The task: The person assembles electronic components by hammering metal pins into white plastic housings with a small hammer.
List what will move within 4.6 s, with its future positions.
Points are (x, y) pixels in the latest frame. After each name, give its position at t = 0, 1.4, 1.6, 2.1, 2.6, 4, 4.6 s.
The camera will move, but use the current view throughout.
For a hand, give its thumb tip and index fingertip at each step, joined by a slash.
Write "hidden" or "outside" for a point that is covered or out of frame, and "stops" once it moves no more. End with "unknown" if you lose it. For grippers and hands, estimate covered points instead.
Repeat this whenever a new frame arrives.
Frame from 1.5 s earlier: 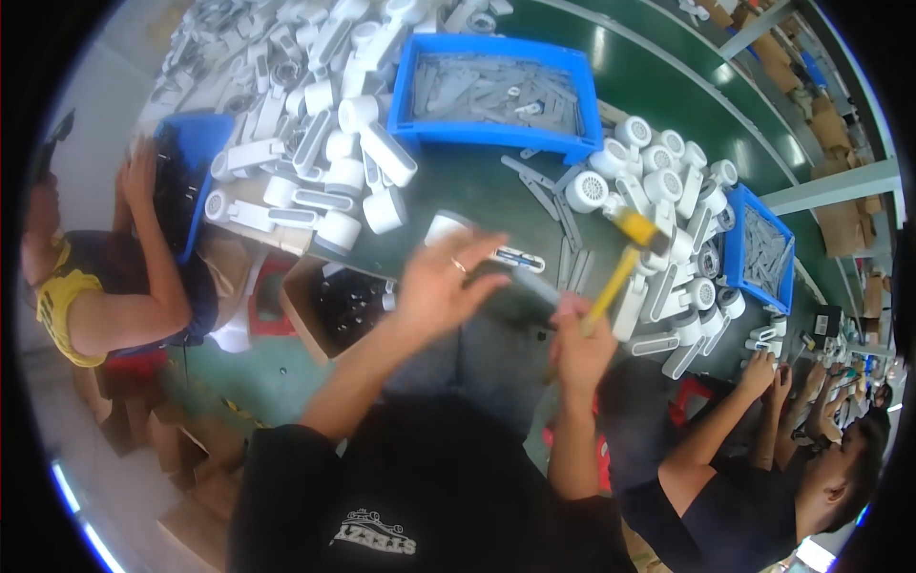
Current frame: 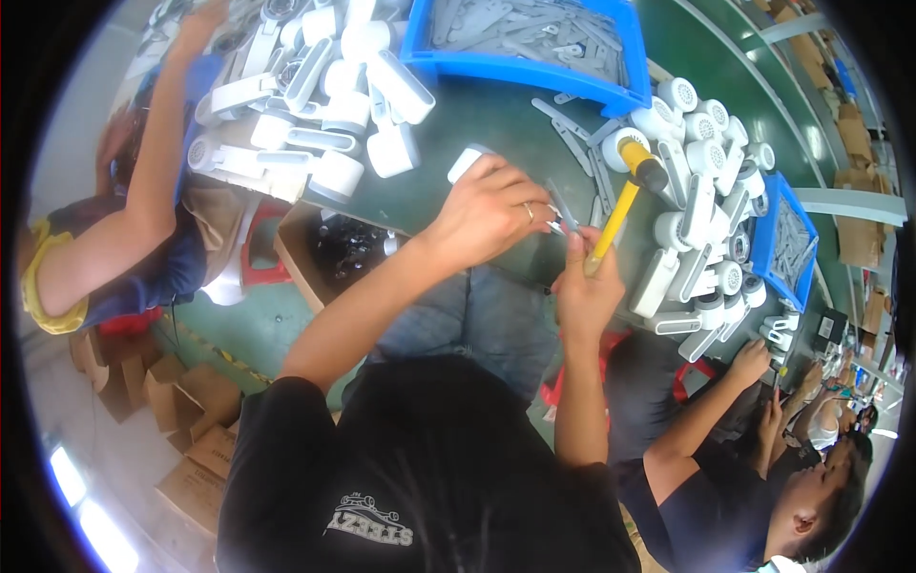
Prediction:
yellow mallet: (624, 205) (645, 223) (689, 314) (678, 359) (658, 349) (612, 348) (622, 333)
white plastic fan housing: (504, 188) (517, 198) (524, 198) (555, 217) stops
gray cover strip: (563, 208) (577, 214) (634, 270) (633, 326) (619, 324) (564, 330) (567, 318)
bunch of gray strips: (582, 158) (582, 158) (582, 158) (601, 248) (602, 233) (586, 167) (590, 165)
left hand: (540, 230)/(546, 214) (535, 228)/(545, 219) (552, 232)/(572, 222) (586, 231)/(608, 240) (586, 228)/(599, 222) (562, 161)/(585, 142) (562, 151)/(564, 144)
right hand: (575, 235)/(576, 232) (593, 249)/(593, 245) (635, 301)/(635, 295) (634, 355)/(630, 349) (620, 351)/(619, 345) (572, 358)/(570, 352) (576, 344)/(572, 339)

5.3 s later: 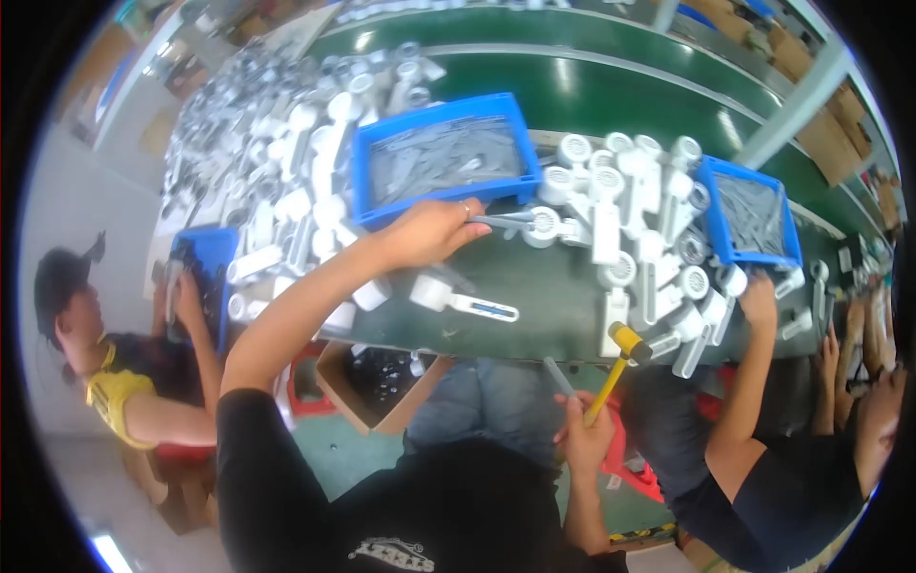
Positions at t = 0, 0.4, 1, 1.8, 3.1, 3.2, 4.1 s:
yellow mallet: (613, 377) (625, 398) (589, 374) (598, 379) (535, 274) (517, 268) (519, 266)
white plastic fan housing: (462, 302) (462, 302) (462, 302) (462, 302) (442, 310) (432, 310) (442, 308)
gray cover strip: (560, 380) (574, 396) (540, 382) (546, 383) (482, 311) stops
bunch of gray strips: (501, 221) (739, 218) hidden hidden hidden hidden hidden
left hand: (483, 230)/(471, 220) (724, 212)/(702, 203) (454, 258)/(464, 234) (503, 224)/(494, 215) (456, 324)/(452, 273) (457, 321)/(449, 266) (458, 317)/(469, 310)
right hand: (570, 396)/(568, 393) (582, 417)/(580, 413) (556, 400)/(554, 397) (560, 401)/(558, 399) (510, 323)/(510, 315) (502, 314)/(502, 305) (499, 300)/(504, 305)

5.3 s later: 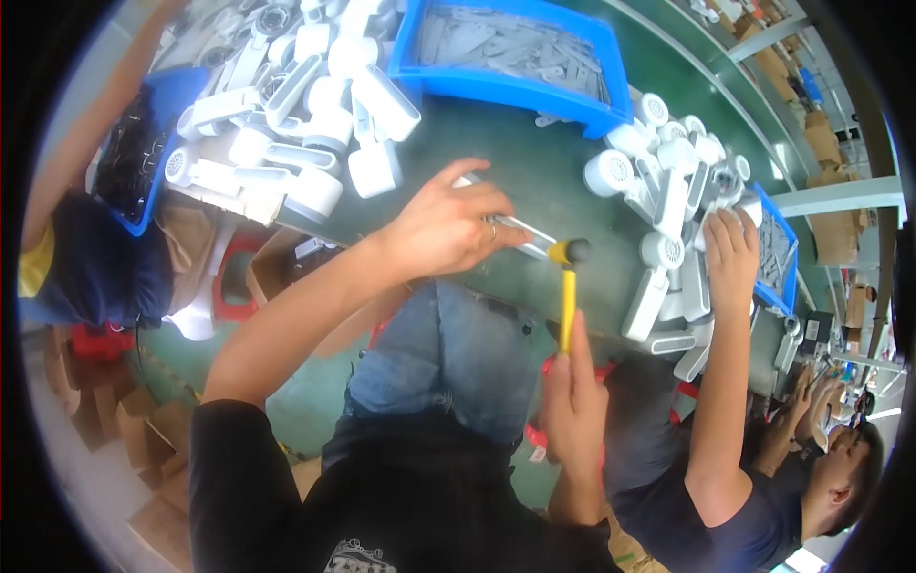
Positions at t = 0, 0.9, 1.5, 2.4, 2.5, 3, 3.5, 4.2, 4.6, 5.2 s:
yellow mallet: (568, 294) (635, 257) (613, 254) (608, 251) (574, 242) (545, 241) (625, 223) (630, 278) (621, 276) (624, 259)
white plastic fan housing: (504, 219) (566, 212) (567, 217) (559, 215) (563, 214) (573, 221) (497, 169) hidden hidden hidden
white plastic fan housing: hidden hidden hidden hidden hidden hidden hidden hidden (670, 127) (513, 227)
gray cover strip: (527, 236) (546, 204) (549, 205) (537, 204) (534, 202) (545, 210) (452, 170) hidden hidden hidden
left hand: (506, 244)/(524, 241) (512, 218)/(537, 196) (509, 215)/(537, 202) (512, 217)/(537, 175) (511, 220)/(521, 141) (518, 222)/(509, 125) (420, 199)/(424, 177) (564, 77)/(577, 52) (670, 144)/(658, 112) (502, 241)/(517, 190)
right hand: (559, 358)/(586, 312) (609, 340)/(634, 291) (584, 329)/(613, 285) (581, 330)/(609, 282) (568, 321)/(592, 272) (547, 316)/(568, 262) (611, 273)/(629, 239) (580, 298)/(609, 266) (576, 295)/(590, 267) (568, 284)/(580, 262)

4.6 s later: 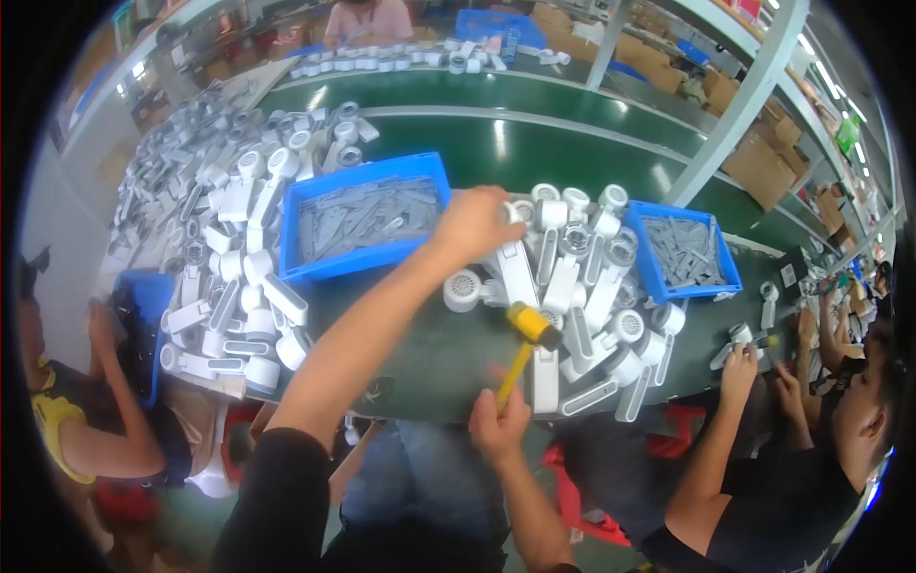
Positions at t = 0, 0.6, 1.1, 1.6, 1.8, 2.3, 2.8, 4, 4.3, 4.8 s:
yellow mallet: (520, 361) (508, 347) (480, 338) (439, 350) (438, 349) (436, 349) (512, 318) (472, 312) (454, 310) (452, 324)
white plastic fan housing: (511, 215) (401, 359) (395, 354) (390, 351) (390, 351) (391, 352) (392, 360) (392, 357) (391, 357) (403, 356)
left hand: (515, 230)/(499, 206) (400, 372)/(391, 332) (415, 376)/(415, 363) (405, 374)/(408, 367) (401, 373)/(404, 365) (412, 374)/(409, 361) (379, 304)/(373, 285) (395, 372)/(384, 311) (397, 368)/(392, 323) (400, 370)/(413, 359)
right hand: (482, 392)/(490, 365) (468, 387)/(472, 365) (444, 381)/(446, 362) (438, 392)/(441, 367) (438, 394)/(441, 367) (445, 395)/(448, 364) (485, 361)/(492, 343) (447, 363)/(448, 361) (440, 363)/(442, 362) (436, 364)/(440, 362)

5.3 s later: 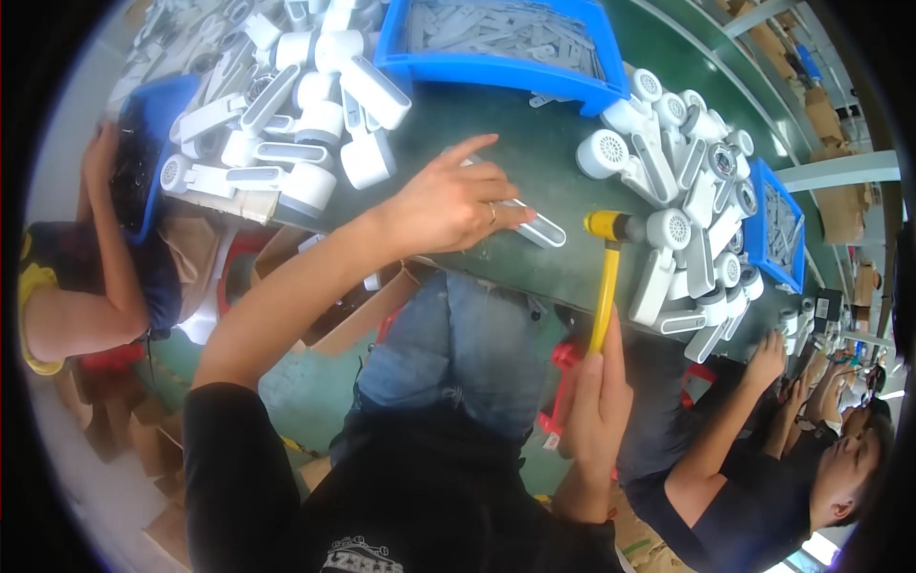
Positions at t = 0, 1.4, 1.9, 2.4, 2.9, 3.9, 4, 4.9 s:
yellow mallet: (608, 278) (584, 230) (613, 214) (569, 213) (611, 198) (635, 243) (632, 245) (574, 175)
white plastic fan housing: (512, 208) (528, 172) (534, 173) (529, 187) (533, 187) hidden hidden hidden
white plastic fan housing: hidden hidden hidden hidden hidden hidden (645, 114) (499, 197)
gray cover strip: (537, 223) (508, 175) (511, 176) (502, 181) (509, 187) hidden hidden hidden
left hand: (509, 223)/(528, 215) (475, 208)/(492, 179) (475, 199)/(490, 180) (473, 204)/(457, 115) (475, 208)/(493, 172) (623, 112)/(650, 69) (630, 122)/(661, 87) (481, 212)/(492, 171)
right hand: (588, 351)/(608, 300) (578, 309)/(591, 266) (575, 291)/(594, 244) (552, 302)/(573, 248) (589, 266)/(605, 224) (586, 270)/(599, 244) (581, 269)/(593, 244) (543, 236)/(552, 213)

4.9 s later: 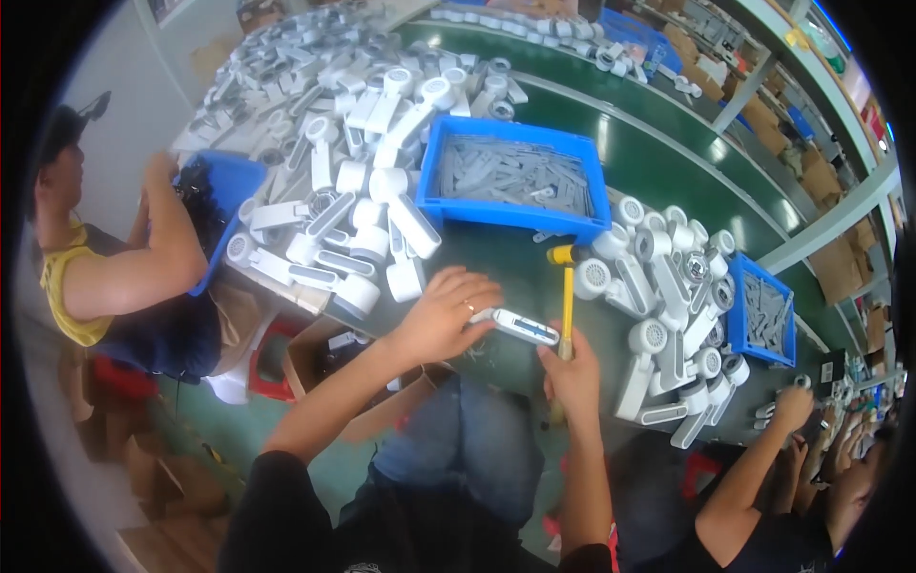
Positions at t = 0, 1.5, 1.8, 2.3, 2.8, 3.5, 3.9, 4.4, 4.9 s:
yellow mallet: (568, 298) (561, 313) (533, 327) (578, 321) (618, 325) (611, 328) (594, 314) (567, 297) (569, 307)
gray cover strip: hidden hidden hidden hidden hidden (500, 134) (530, 337) (524, 328) (532, 333)
left hand: (491, 328)/(500, 297) (523, 342)/(527, 332) (520, 342)/(524, 333) (523, 335)/(527, 329) (522, 296)/(525, 287) (505, 140)/(491, 137) (530, 338)/(518, 320) (506, 333)/(513, 297) (506, 335)/(512, 325)
right hand: (541, 349)/(550, 330) (557, 373)/(562, 336) (556, 382)/(558, 343) (571, 383)/(573, 339) (582, 369)/(598, 337) (581, 359)/(588, 343) (555, 351)/(553, 342) (544, 339)/(545, 338) (547, 334)/(544, 334)

